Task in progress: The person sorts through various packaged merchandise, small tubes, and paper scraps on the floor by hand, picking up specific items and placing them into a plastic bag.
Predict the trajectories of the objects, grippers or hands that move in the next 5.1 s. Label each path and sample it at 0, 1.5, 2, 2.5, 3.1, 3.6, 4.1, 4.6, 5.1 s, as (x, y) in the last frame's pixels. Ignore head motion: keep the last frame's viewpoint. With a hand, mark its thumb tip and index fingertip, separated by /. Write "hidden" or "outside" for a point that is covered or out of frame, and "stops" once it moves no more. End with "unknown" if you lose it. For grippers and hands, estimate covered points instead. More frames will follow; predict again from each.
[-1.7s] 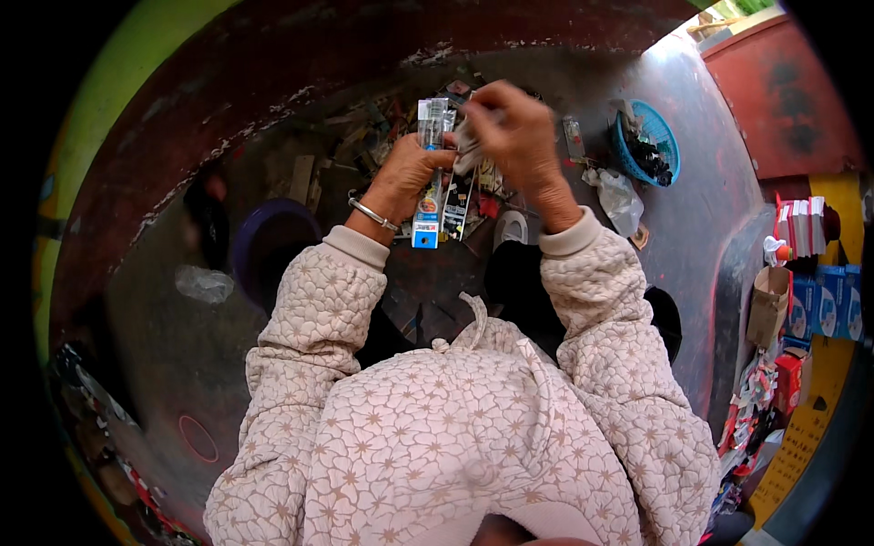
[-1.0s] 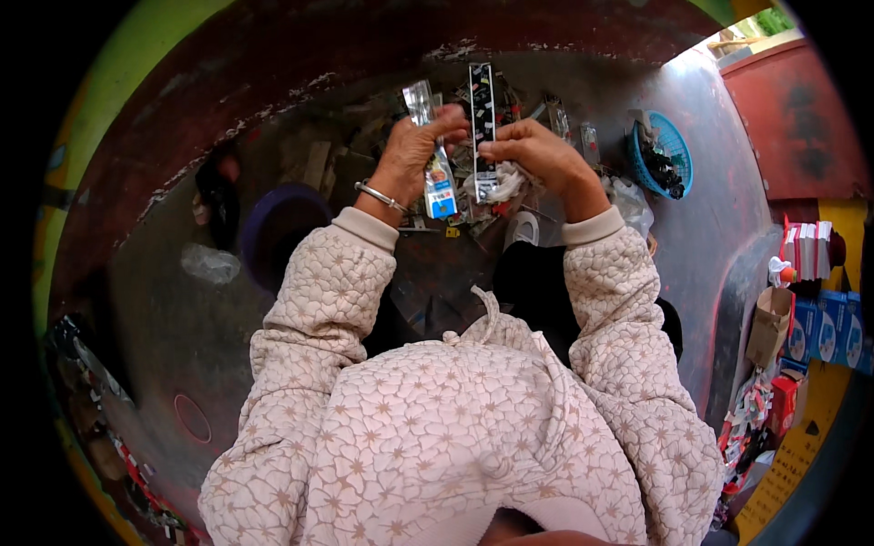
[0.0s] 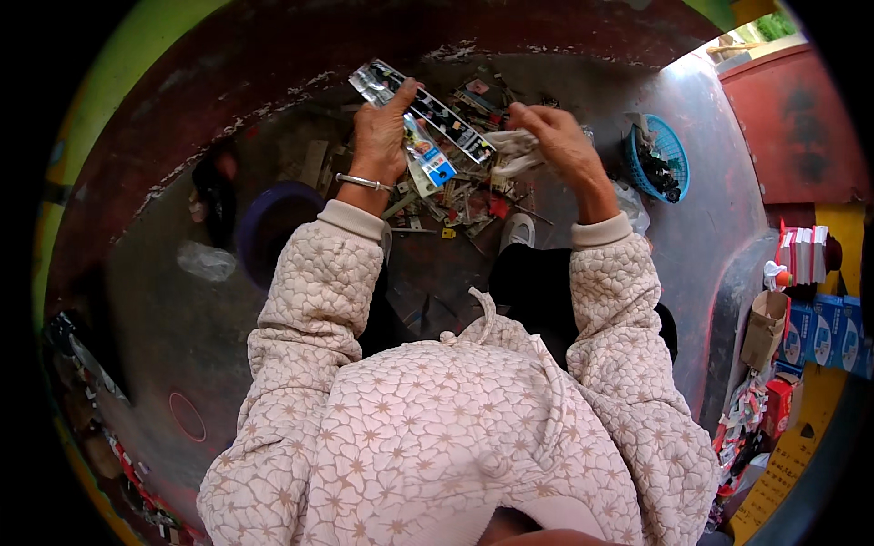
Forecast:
bunch of slim pen refill packets: (412, 126) (466, 174) (448, 163) (445, 141) (441, 138) (447, 146) (465, 172) (459, 179) (461, 166)
white wiping rag: (515, 150) (518, 115) (451, 143) (486, 207) (514, 207) (508, 228) (517, 162) (507, 126) (536, 156)
left hand: (414, 82)/(410, 87) (491, 139)/(501, 147) (443, 113)/(468, 114) (445, 95)/(471, 100) (434, 89)/(467, 86) (454, 101)/(482, 107) (494, 143)/(496, 163) (493, 156)/(497, 154) (491, 154)/(490, 152)
right hand: (513, 111)/(509, 125) (539, 80)/(545, 89) (457, 122)/(463, 119) (457, 163)/(469, 172) (495, 144)/(497, 162) (469, 174)/(487, 193) (509, 118)/(508, 123) (521, 98)/(526, 103) (543, 96)/(537, 114)

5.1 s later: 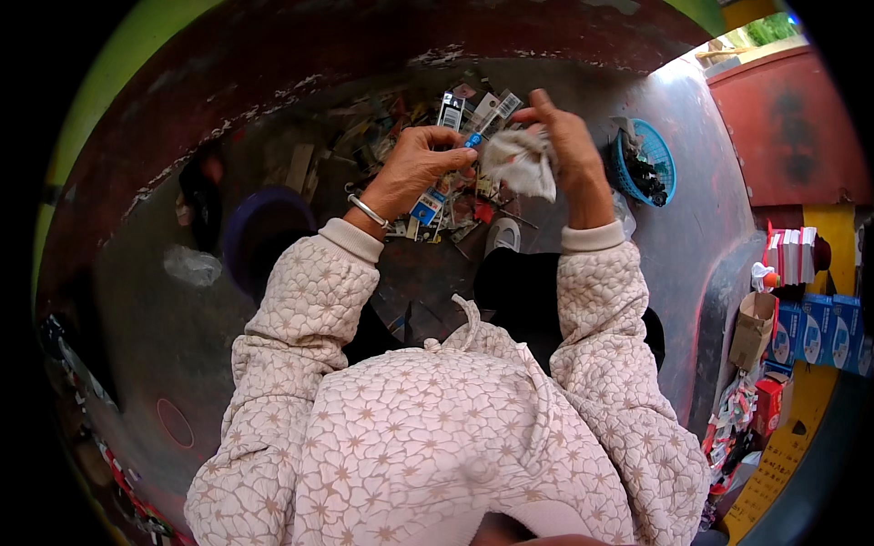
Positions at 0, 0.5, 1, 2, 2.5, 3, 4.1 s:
bunch of slim pen refill packets: (444, 171) (429, 169) (442, 178) (424, 161) (415, 157) (392, 143) (430, 194)
white wiping rag: (520, 160) (526, 166) (502, 169) (482, 192) (487, 203) (512, 130) (463, 132)
left hand: (474, 157)/(474, 155) (445, 121)/(449, 139) (477, 147)/(474, 152) (443, 118)/(443, 126) (443, 119)/(444, 124) (402, 99)/(402, 104) (477, 177)/(471, 176)
right hand: (528, 99)/(521, 117) (516, 109)/(511, 113) (488, 105)/(487, 124) (454, 160)/(462, 165) (489, 172)/(492, 178) (511, 141)/(517, 143) (471, 129)/(478, 122)

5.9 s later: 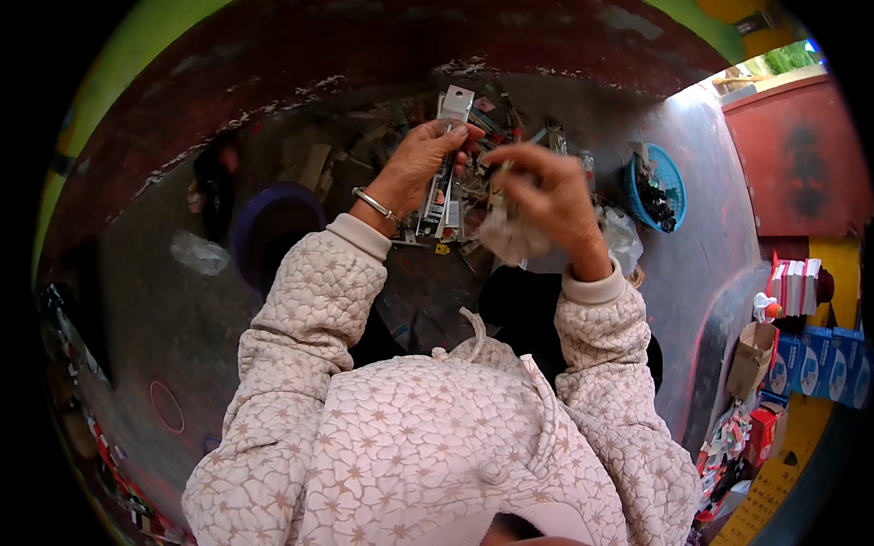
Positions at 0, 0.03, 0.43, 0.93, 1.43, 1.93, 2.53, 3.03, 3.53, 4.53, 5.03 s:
bunch of slim pen refill packets: (445, 167) (450, 169) (464, 208) (461, 204) (465, 201) (449, 201) (430, 231) (418, 217) (424, 213) (419, 224) (418, 225)
white wiping rag: (511, 229) (510, 217) (498, 176) (498, 178) (499, 168) (481, 186) (518, 148) (550, 148) (506, 177) (495, 187) (553, 125)
left hand: (468, 130)/(479, 133) (473, 134)/(483, 136) (487, 185)/(500, 185) (493, 180)/(505, 181) (496, 185)/(504, 183) (474, 189)/(486, 186) (466, 195)/(481, 193) (448, 186)/(466, 183) (452, 185)/(472, 187) (444, 155)/(469, 191) (450, 184)/(465, 194)
right hand: (500, 183)/(498, 164) (511, 163)/(512, 144) (487, 146)/(510, 115) (497, 147)/(513, 121) (509, 144)/(519, 124) (486, 152)/(491, 137) (534, 115)/(538, 113) (556, 116)/(550, 120) (501, 126)/(499, 130) (499, 128)/(491, 138) (573, 101)/(565, 103)

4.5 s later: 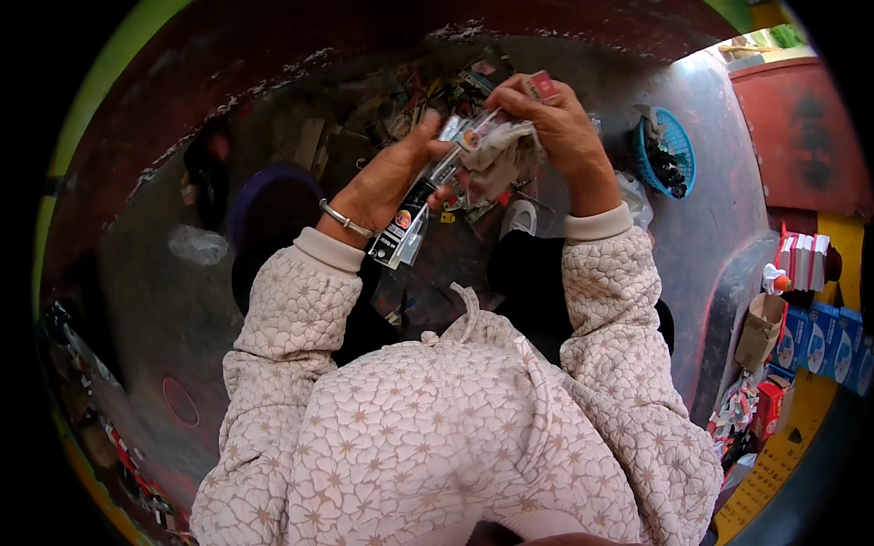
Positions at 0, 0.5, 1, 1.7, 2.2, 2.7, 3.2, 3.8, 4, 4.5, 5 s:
bunch of slim pen refill packets: (421, 198) (420, 198) (398, 212) (408, 200) (411, 167) (419, 164) (434, 172) (429, 175) (425, 166) (424, 158) (430, 144)
white wiping rag: (503, 154) (563, 86) (442, 141) (504, 168) (466, 163) (506, 100) (507, 96) (563, 99) (509, 134) (509, 171) (477, 196)
left hand: (444, 122)/(474, 160) (453, 152)/(470, 162) (446, 153)/(453, 169) (453, 164)/(459, 181) (436, 107)/(456, 117) (445, 126)/(451, 141) (474, 140)/(475, 165) (465, 142)/(468, 165) (453, 120)/(464, 137) (437, 125)/(441, 93) (428, 107)/(450, 97)
right hand: (504, 90)/(496, 101) (585, 61)/(576, 63) (470, 148)/(470, 128) (506, 145)/(507, 129) (472, 127)/(463, 145) (525, 88)/(512, 83) (528, 89)/(517, 102) (577, 69)/(561, 71) (506, 106)/(501, 133) (489, 119)/(481, 128) (437, 155)/(438, 172)

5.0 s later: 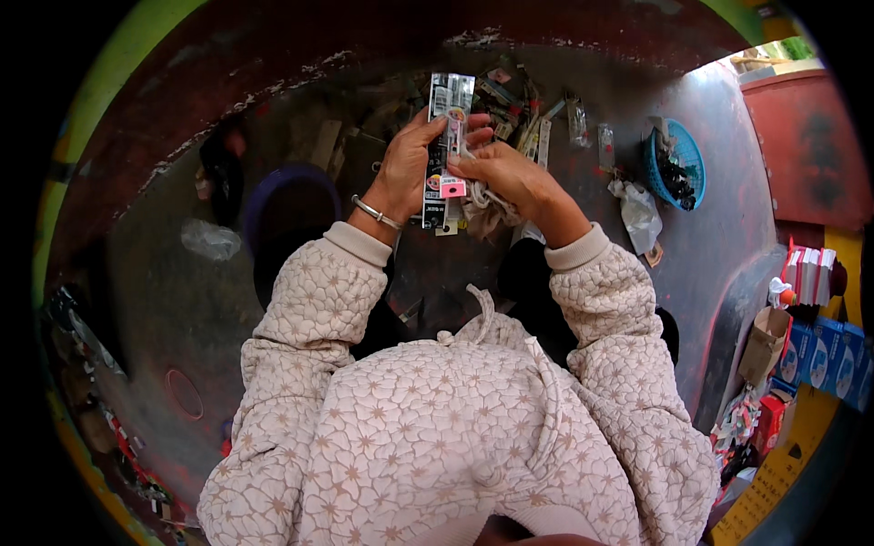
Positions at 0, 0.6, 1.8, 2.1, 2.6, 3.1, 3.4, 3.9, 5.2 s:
bunch of slim pen refill packets: (445, 153) (373, 143) (473, 168) (477, 183) (467, 178) (441, 179) (453, 190) (483, 202) (621, 205)
white wiping rag: (489, 205) (597, 116) (522, 162) (517, 172) (522, 135) (547, 181) (504, 176) hidden hidden
clear plastic bag with refills: hidden hidden hidden hidden hidden hidden (610, 273) (610, 273) (588, 228)
left hand: (444, 117)/(465, 107) (368, 79)/(395, 76) (480, 141)/(494, 165) (497, 176)/(497, 186) (475, 154)/(496, 166) (448, 153)/(468, 166) (466, 184)/(471, 185) (495, 186)/(499, 203) (493, 194)/(499, 198)
right hand: (451, 163)/(452, 180) (621, 77)/(611, 82) (509, 127)/(465, 130) (491, 146)/(483, 145) (505, 125)/(507, 107) (554, 156)/(543, 159) (498, 165)/(505, 168) (479, 164)/(452, 181) (618, 218)/(620, 221)

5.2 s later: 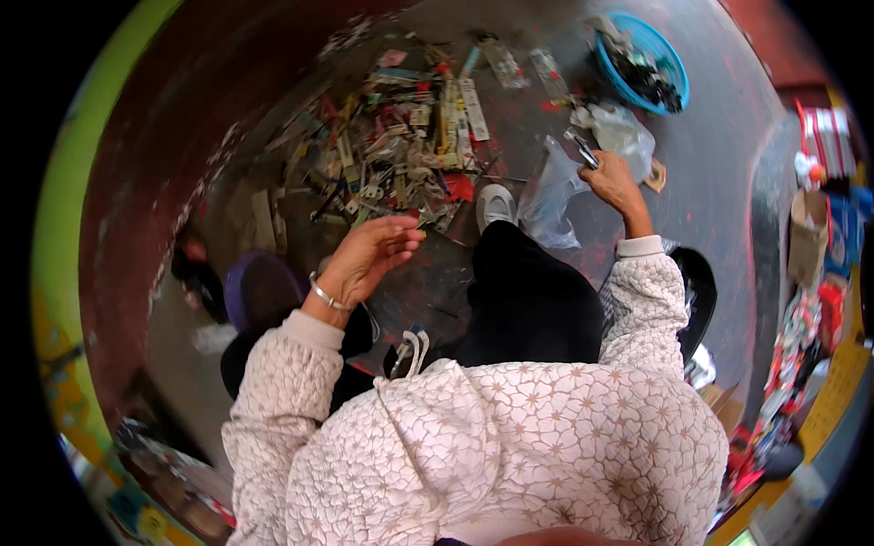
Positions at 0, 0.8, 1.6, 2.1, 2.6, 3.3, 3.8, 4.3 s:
bunch of slim pen refill packets: (584, 152) (275, 122) (279, 110) (270, 102) (271, 92) (269, 103) (272, 117) (268, 118)
clear plastic bag with refills: (552, 195) (334, 248) (334, 238) (296, 240) (321, 222) (306, 274) (297, 291) (307, 302)
left hand: (399, 225)/(413, 222) (317, 176)/(298, 143) (293, 192)/(293, 180) (271, 193)/(269, 187) (248, 193)/(255, 177) (274, 188)/(274, 151) (271, 210)/(278, 214) (254, 229)/(283, 206)
right hand: (585, 170)/(591, 170) (283, 175)/(307, 164) (298, 176)/(300, 160) (284, 167)/(288, 157) (276, 158)/(293, 143) (269, 171)/(285, 159) (260, 188)/(290, 171) (265, 190)/(291, 172)

